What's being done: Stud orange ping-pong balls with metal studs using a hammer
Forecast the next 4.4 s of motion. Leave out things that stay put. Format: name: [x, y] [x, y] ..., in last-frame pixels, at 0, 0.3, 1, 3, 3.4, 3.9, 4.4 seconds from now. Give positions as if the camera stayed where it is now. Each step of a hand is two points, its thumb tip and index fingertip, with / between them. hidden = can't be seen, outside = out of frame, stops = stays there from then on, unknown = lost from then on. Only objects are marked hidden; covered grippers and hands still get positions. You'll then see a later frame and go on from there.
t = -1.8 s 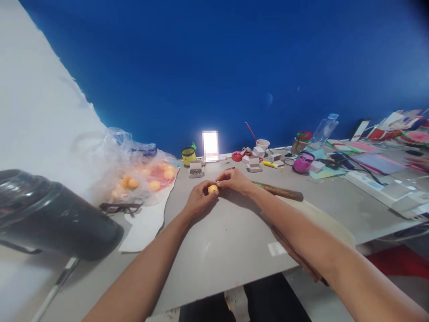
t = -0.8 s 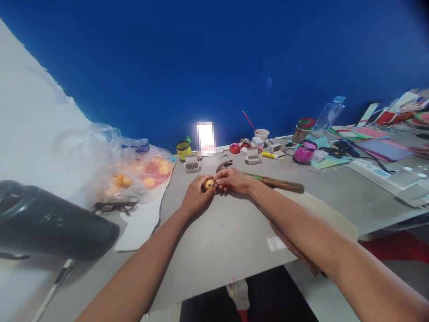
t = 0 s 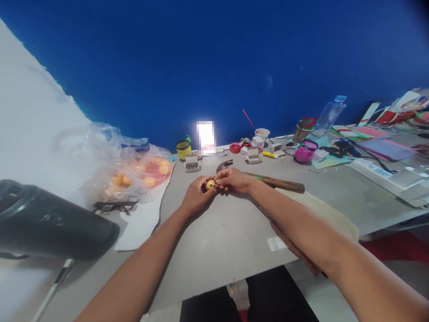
claw hammer with wooden handle: [263, 181] [263, 181] [263, 181] [252, 167] [254, 165] [251, 171] [261, 178]
left hand: [216, 189]/[216, 181] [216, 189]/[216, 181] [216, 189]/[216, 183] [209, 183]/[203, 174] [210, 184]/[202, 173] [210, 182]/[201, 173] [211, 185]/[209, 175]
right hand: [213, 184]/[216, 182] [213, 185]/[215, 183] [213, 186]/[216, 184] [220, 164]/[222, 159] [220, 162]/[222, 157] [219, 166]/[219, 163] [227, 171]/[229, 167]

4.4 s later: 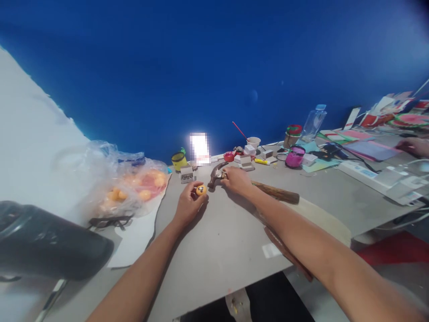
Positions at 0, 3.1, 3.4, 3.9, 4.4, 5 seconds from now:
left hand: [206, 195]/[203, 186] [204, 190]/[207, 190] [204, 190]/[207, 192] [204, 190]/[206, 194] [204, 190]/[206, 193] [204, 190]/[207, 190]
right hand: [222, 180]/[224, 176] [187, 173]/[185, 174] [184, 176]/[183, 176] [183, 178]/[184, 177] [184, 178]/[184, 177] [186, 175]/[185, 176]

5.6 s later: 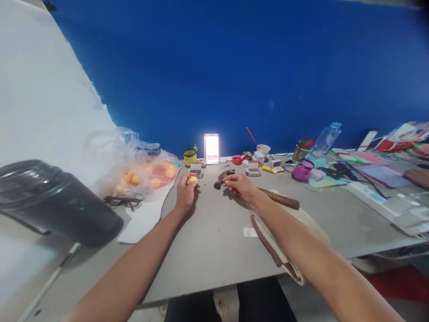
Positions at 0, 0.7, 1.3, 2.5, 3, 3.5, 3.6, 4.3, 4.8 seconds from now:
right hand: [222, 183]/[223, 181] [222, 190]/[221, 188] [221, 189]/[221, 188] [217, 188]/[219, 189] [214, 190]/[217, 192] stops

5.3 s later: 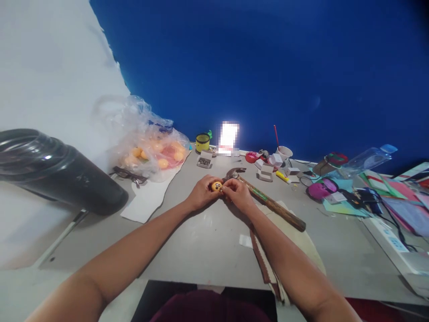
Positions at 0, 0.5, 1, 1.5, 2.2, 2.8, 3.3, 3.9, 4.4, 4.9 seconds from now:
orange ping-pong ball: [217, 187] [214, 181] [208, 182] [212, 183] [211, 181] [211, 179] [202, 175] hidden hidden hidden
claw hammer with wooden handle: [263, 198] [263, 199] [256, 192] [258, 186] [256, 186] [264, 198] stops
left hand: [222, 193]/[223, 185] [218, 187]/[217, 178] [214, 187]/[214, 180] [215, 187]/[215, 180] [213, 188]/[215, 180] [214, 184]/[215, 175] [206, 178]/[207, 170] [206, 163]/[206, 165] stops
right hand: [222, 187]/[224, 189] [240, 184]/[244, 183] [235, 179]/[236, 175] [236, 179]/[237, 178] [237, 179]/[237, 179] [242, 181]/[240, 174] [238, 182]/[238, 179] [238, 177]/[234, 177] stops

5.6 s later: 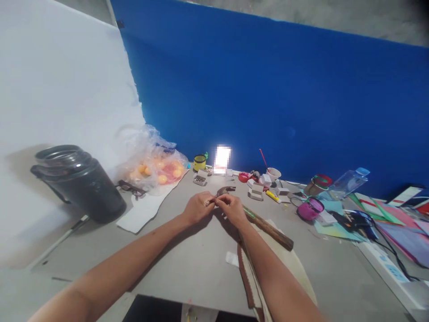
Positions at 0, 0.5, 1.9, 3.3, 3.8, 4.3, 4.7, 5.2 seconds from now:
claw hammer with wooden handle: [252, 216] [252, 216] [252, 216] [254, 217] [252, 207] [249, 205] [250, 206] [256, 216]
left hand: [215, 204]/[216, 208] [213, 205]/[213, 195] [218, 211]/[219, 201] [215, 207]/[216, 195] [211, 202]/[210, 195] [210, 203]/[211, 196] [210, 203]/[210, 197] [212, 199]/[212, 192]
right hand: [216, 201]/[215, 204] [218, 200]/[220, 202] [216, 205]/[219, 204] [230, 199]/[233, 199] [234, 193]/[237, 189] [227, 193]/[229, 191] [227, 196]/[227, 189] [233, 200]/[233, 195]

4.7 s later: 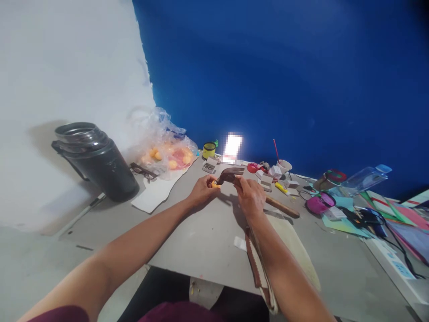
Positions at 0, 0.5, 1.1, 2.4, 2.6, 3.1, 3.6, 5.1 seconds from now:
claw hammer with wooden handle: [260, 195] [264, 205] [261, 208] stops
small yellow cup with dark rim: [209, 150] [209, 150] [209, 150] [209, 149] [209, 147] [205, 153] [208, 159] [203, 153]
left hand: [220, 189]/[219, 184] [222, 186]/[221, 180] [220, 180]/[220, 177] [211, 155]/[207, 145] [210, 154]/[206, 142] [201, 160]/[205, 148] [201, 163]/[211, 156] [199, 159]/[199, 145]
right hand: [237, 184]/[237, 177] [241, 189]/[242, 184] [222, 194]/[222, 182] [213, 196]/[213, 191] stops

